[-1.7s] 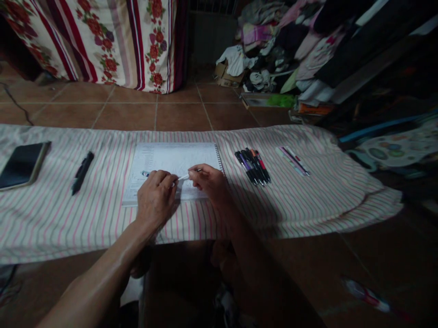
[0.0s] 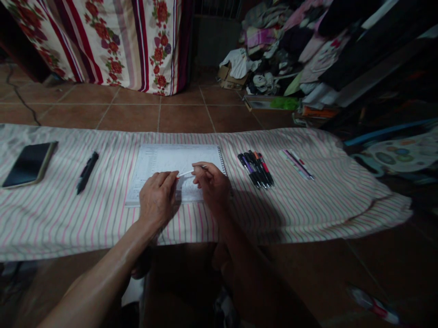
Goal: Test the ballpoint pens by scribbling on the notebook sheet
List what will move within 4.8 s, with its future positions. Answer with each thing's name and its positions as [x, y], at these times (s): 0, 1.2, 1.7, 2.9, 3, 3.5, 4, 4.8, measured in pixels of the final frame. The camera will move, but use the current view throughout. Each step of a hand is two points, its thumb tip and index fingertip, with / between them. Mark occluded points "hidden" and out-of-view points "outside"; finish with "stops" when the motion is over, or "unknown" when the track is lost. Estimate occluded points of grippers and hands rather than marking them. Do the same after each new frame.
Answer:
blue and white pen with red grip: [163, 180] [174, 183] [173, 180] [173, 181] [173, 180] [175, 182] stops
right hand: [196, 168]/[192, 167] [230, 165]/[223, 162] [216, 173]/[212, 170] [199, 174]/[195, 175] [198, 174]/[194, 176] [197, 176]/[193, 177] [196, 176]/[192, 178] [194, 178]/[190, 179]

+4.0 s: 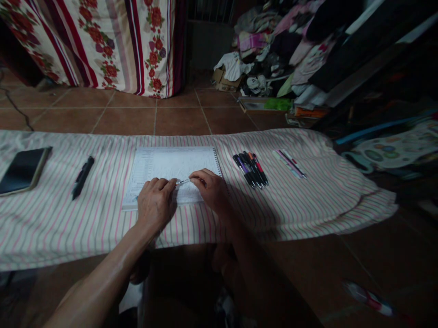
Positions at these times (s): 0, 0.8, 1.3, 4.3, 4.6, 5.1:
thin white pen refill: [180, 182] [181, 184] [181, 184] [171, 177] [178, 179] [175, 176]
left hand: [173, 190]/[177, 181] [175, 190]/[178, 182] [175, 191]/[180, 183] [166, 185]/[168, 179] [173, 186]/[174, 179] [170, 184]/[173, 176]
right hand: [192, 178]/[188, 180] [190, 180]/[186, 181] [188, 182]/[184, 183] [297, 292]/[297, 291] [237, 204]/[234, 201] [215, 175]/[212, 174]

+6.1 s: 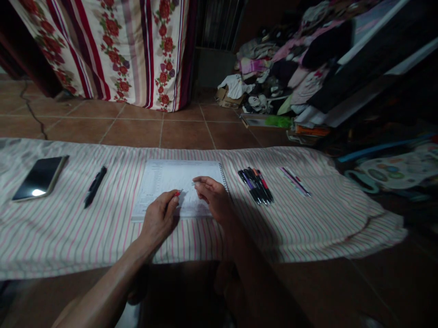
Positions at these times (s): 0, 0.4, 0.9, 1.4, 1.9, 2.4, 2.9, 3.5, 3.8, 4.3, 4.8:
blue and white pen with red grip: [176, 194] [177, 195] [178, 196] [181, 197] stops
small silver pen tip cone: [194, 184] [190, 185] [190, 184] [188, 186] [188, 189] [186, 190] [186, 191] [186, 194] stops
left hand: [177, 198]/[181, 194] [176, 198]/[180, 194] [178, 198]/[183, 199] [181, 200]/[185, 201] [182, 199]/[186, 200] [182, 200]/[186, 199] [183, 201]/[185, 196] [182, 201]/[185, 198] stops
right hand: [195, 184]/[194, 182] [192, 186]/[188, 181] [192, 184]/[191, 181] [190, 187]/[188, 184] [189, 189]/[186, 186] [187, 192]/[185, 188] [187, 192]/[186, 190] [186, 193]/[187, 194] [185, 193]/[188, 199] [190, 189]/[189, 198] [188, 197]/[186, 197]

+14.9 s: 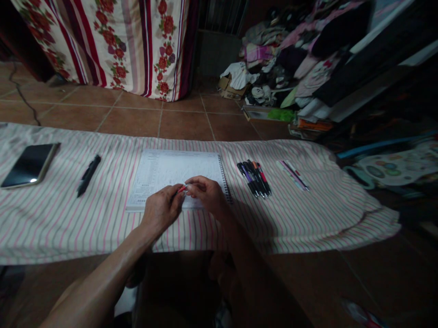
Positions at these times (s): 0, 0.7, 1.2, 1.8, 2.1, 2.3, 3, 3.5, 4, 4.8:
blue and white pen with red grip: [182, 190] [183, 190] [183, 190] [183, 189] [183, 189] [183, 189] [182, 188] [182, 188] [182, 188] [158, 188]
left hand: [183, 193]/[184, 188] [182, 193]/[185, 191] [182, 193]/[183, 190] [182, 193]/[183, 190] [182, 193]/[183, 191] [182, 193]/[183, 191] [180, 192]/[182, 189] [182, 192]/[183, 189] [182, 192]/[183, 189] [150, 177]/[154, 174]
right hand: [187, 187]/[185, 185] [188, 188]/[186, 185] [188, 187]/[186, 186] [188, 186]/[186, 185] [188, 187]/[186, 185] [187, 187]/[186, 186] [186, 188]/[185, 182] [186, 186]/[186, 184] [187, 186]/[184, 182] [175, 202]/[174, 189]

